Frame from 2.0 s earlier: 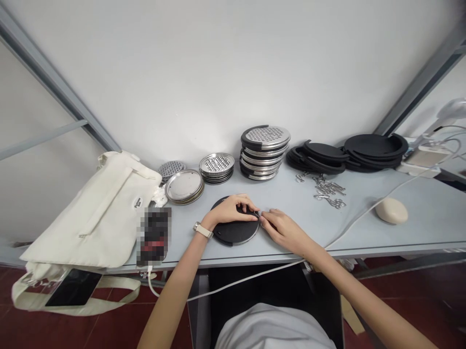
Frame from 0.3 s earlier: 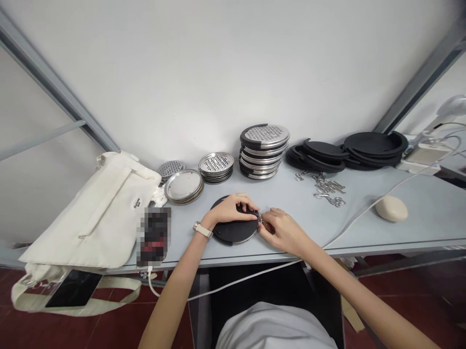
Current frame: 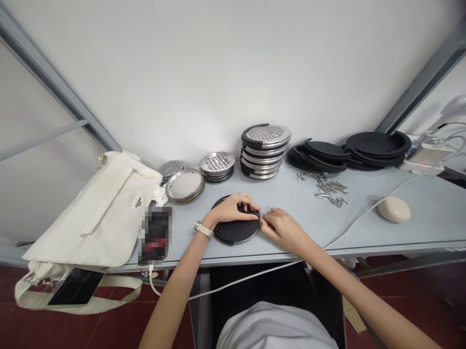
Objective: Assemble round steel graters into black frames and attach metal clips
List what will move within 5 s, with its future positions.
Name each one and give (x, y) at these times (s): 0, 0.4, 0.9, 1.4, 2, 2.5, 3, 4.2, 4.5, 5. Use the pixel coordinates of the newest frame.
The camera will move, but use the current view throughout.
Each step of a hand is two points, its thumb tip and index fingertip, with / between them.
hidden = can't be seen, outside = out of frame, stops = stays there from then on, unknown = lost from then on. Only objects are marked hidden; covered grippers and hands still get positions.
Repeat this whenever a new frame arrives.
right hand: (260, 221)/(269, 233) (261, 218)/(268, 233) (264, 215)/(270, 228) (261, 216)/(262, 225) stops

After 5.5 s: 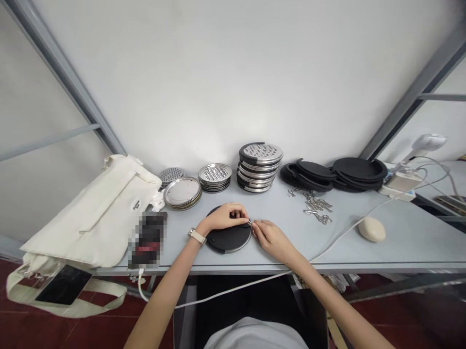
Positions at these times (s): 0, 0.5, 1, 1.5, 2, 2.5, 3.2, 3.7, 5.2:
left hand: (249, 221)/(249, 222) (250, 230)/(251, 222) (251, 228)/(251, 223) (251, 227)/(253, 221) (251, 227)/(259, 214) (251, 226)/(257, 219) stops

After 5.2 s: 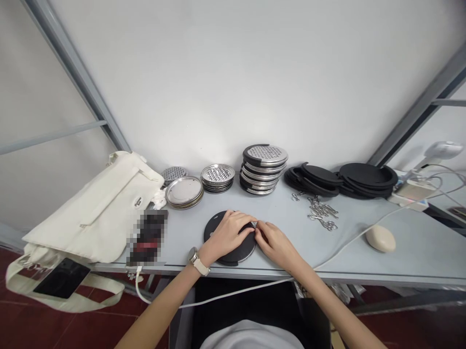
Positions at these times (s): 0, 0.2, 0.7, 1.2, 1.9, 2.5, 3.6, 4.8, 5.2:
left hand: (253, 228)/(260, 224) (253, 228)/(260, 225) (254, 228)/(256, 228) (253, 228)/(256, 229) (253, 228)/(251, 230) (253, 228)/(252, 230) (252, 227)/(254, 228) (252, 227)/(254, 223) (253, 227)/(255, 223)

